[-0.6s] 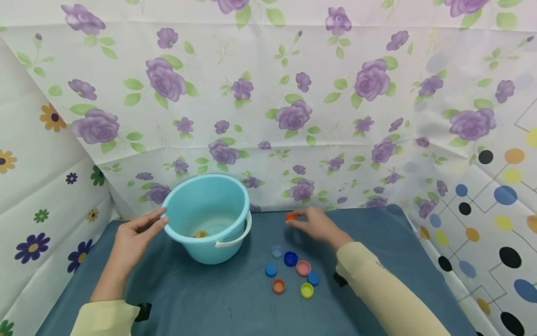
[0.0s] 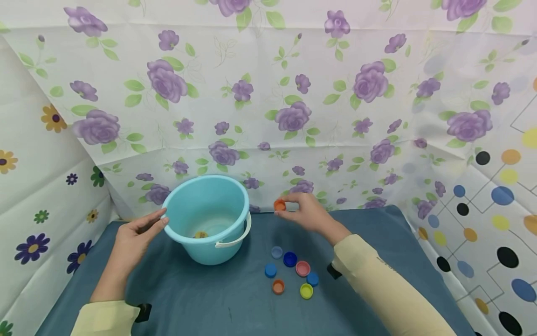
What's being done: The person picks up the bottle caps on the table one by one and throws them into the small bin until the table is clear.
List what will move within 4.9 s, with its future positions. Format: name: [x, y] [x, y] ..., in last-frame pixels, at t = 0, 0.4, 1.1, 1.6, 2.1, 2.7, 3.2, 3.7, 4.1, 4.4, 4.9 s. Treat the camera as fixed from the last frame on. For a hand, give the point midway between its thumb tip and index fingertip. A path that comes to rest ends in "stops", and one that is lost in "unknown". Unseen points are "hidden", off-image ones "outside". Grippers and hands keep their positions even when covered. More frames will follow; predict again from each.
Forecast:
orange bottle cap: [280, 205] [269, 195] [240, 185] [217, 193] [212, 199] hidden hidden hidden hidden hidden hidden
right hand: [272, 208] [263, 197] [233, 189] [210, 197] [207, 203] [208, 205] [208, 204] [225, 198] [254, 201] [284, 210] [303, 234]

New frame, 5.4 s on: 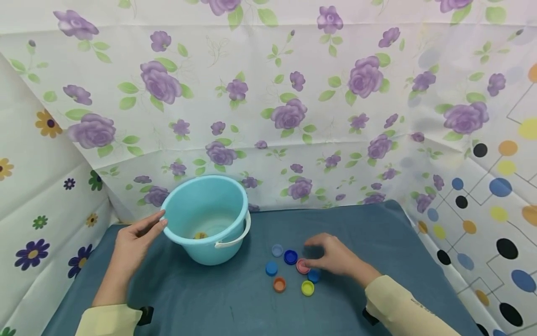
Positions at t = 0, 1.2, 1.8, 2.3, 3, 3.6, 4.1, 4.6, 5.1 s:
pink bottle cap: [303, 266] [304, 255] [305, 247] [305, 246] [299, 230] [278, 208] [254, 198] [225, 198] [210, 202]
right hand: [299, 251] [301, 254] [301, 247] [302, 247] [295, 231] [275, 210] [251, 201] [225, 201] [210, 205]

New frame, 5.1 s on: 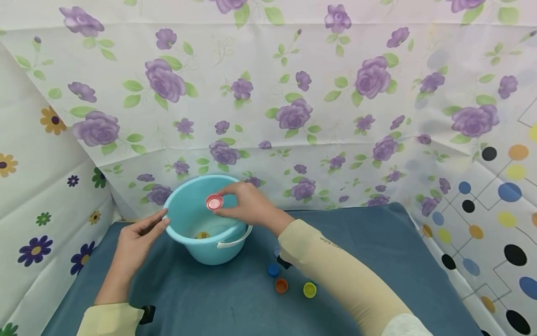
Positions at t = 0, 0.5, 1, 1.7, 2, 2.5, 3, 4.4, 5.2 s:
right hand: [213, 204] [209, 211] [209, 211] [211, 211] [218, 206] [251, 200] [280, 213] [287, 247] [291, 248]

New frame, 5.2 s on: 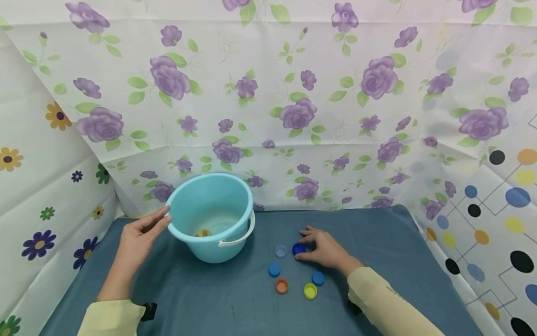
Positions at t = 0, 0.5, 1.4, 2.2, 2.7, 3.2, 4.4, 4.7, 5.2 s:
dark blue bottle cap: [299, 249] [299, 250] [300, 241] [292, 212] [277, 199] [253, 191] [210, 201] [210, 204] hidden
right hand: [293, 248] [295, 249] [296, 241] [287, 212] [274, 200] [252, 192] [210, 203] stops

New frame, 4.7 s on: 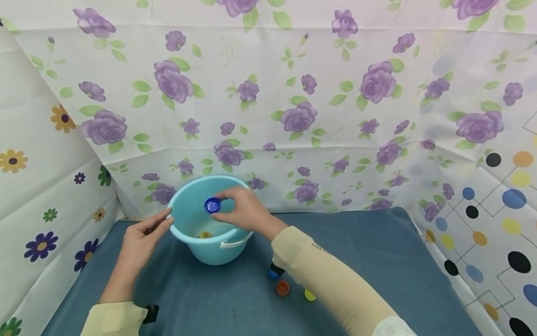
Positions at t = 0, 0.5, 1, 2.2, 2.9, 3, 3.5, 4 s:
right hand: [211, 207] [212, 208] [212, 208] [279, 228] [311, 267] [312, 270] [312, 276] [309, 270]

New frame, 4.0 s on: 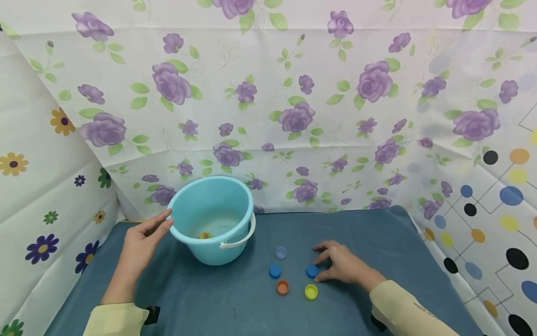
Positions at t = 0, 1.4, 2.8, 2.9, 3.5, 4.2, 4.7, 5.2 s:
medium blue bottle cap: [312, 271] [310, 252] [293, 214] [288, 211] [255, 201] [224, 202] [211, 208] [210, 209]
right hand: [309, 269] [306, 251] [288, 216] [285, 213] [252, 204] [223, 203] [211, 209] [210, 210]

